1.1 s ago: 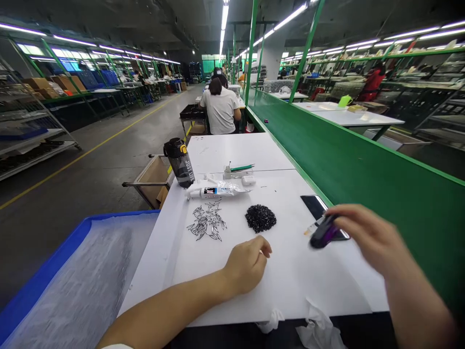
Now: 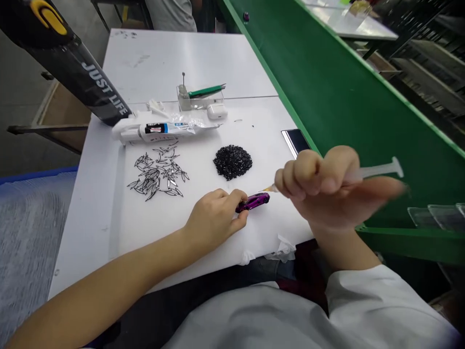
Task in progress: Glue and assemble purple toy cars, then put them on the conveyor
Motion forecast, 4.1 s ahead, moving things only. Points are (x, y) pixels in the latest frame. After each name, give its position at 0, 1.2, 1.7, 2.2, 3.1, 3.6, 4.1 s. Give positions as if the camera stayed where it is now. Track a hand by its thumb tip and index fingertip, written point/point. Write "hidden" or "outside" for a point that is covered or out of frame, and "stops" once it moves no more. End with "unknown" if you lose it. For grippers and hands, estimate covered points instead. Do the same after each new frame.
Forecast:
clear glue syringe: (336, 178) (303, 202) (310, 201) (306, 203) (299, 209) (303, 209) hidden
right hand: (396, 171)/(329, 188) (364, 209)/(313, 220) (392, 206)/(307, 225) unknown

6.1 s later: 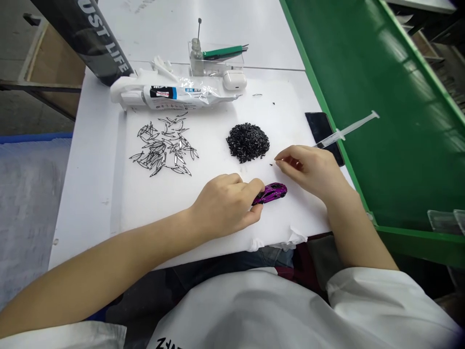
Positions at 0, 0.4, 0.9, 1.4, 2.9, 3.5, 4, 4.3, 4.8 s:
small white tissue: (256, 244) (256, 244) (256, 244) (256, 244) (256, 244) (256, 244) (256, 244) (256, 244) (245, 238)
tiny black plastic part: (271, 165) (271, 166) (270, 194) (264, 194) (262, 194) hidden hidden hidden hidden
left hand: (255, 200)/(256, 193) (256, 196)/(256, 189) (256, 194)/(253, 188) (256, 194)/(252, 189) (256, 194)/(251, 189) (256, 195)/(251, 191) (256, 223)/(256, 208) (240, 284)/(234, 277) (233, 245)/(234, 240)
right hand: (280, 163)/(277, 165) (274, 163)/(272, 164) (271, 193)/(273, 195) (269, 193)/(266, 194) (271, 193)/(267, 195) (273, 188)/(268, 196) (206, 148)/(203, 151) (201, 147)/(199, 151) (267, 215)/(263, 218)

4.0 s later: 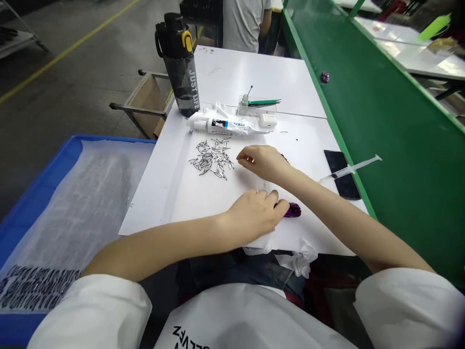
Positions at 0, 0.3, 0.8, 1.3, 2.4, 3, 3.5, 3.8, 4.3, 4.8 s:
small white tissue: (257, 249) (257, 249) (259, 244) (262, 272) (259, 258) (269, 244) stops
black-rimmed clear window piece: hidden hidden (279, 202) (273, 275) (305, 269) (299, 206) (290, 200) stops
left hand: (274, 223)/(275, 210) (252, 277)/(246, 273) (248, 248)/(249, 246) (265, 269)/(265, 274) (256, 265)/(258, 262) (273, 213)/(279, 202) (282, 202)/(286, 197) (285, 201)/(288, 202) (277, 200)/(282, 200) (277, 200)/(283, 200)
right hand: (244, 160)/(240, 162) (239, 160)/(236, 162) (286, 207)/(282, 208) (286, 277)/(280, 277) (313, 265)/(310, 267) (305, 205)/(304, 204) (300, 202)/(300, 202) (299, 205)/(299, 204) (319, 200)/(305, 191) (319, 201)/(303, 192)

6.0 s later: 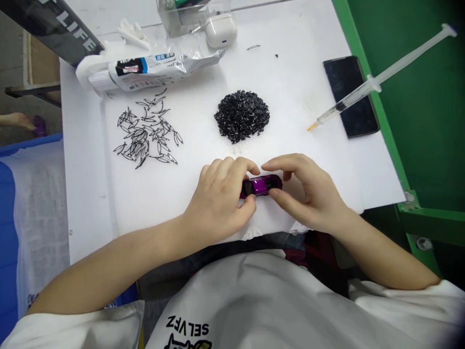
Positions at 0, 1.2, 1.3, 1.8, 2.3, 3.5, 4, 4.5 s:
left hand: (247, 192)/(254, 177) (242, 196)/(250, 181) (243, 196)/(251, 181) (239, 193)/(249, 185) (242, 195)/(247, 191) unknown

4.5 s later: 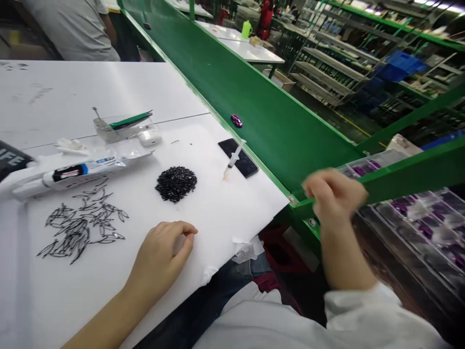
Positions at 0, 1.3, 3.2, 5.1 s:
purple toy car: (236, 120) (212, 234) (219, 220) (222, 217)
clear glue syringe: (235, 157) (235, 157) (232, 218) (229, 226)
right hand: (291, 152)/(278, 162) (195, 233)/(209, 237) (216, 229)/(209, 238) (198, 255)/(224, 246)

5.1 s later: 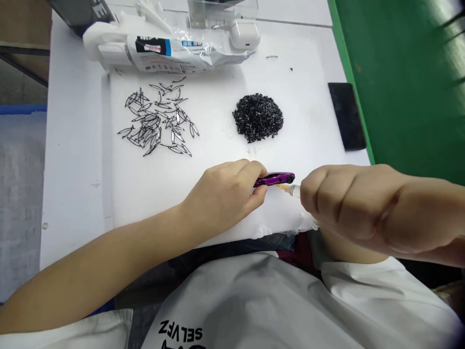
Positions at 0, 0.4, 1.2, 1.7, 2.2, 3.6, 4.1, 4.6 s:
clear glue syringe: (374, 204) (372, 203) (373, 140) (373, 114) stops
tiny black plastic part: hidden hidden hidden (275, 135) (281, 148) (266, 182) (264, 184) (266, 187)

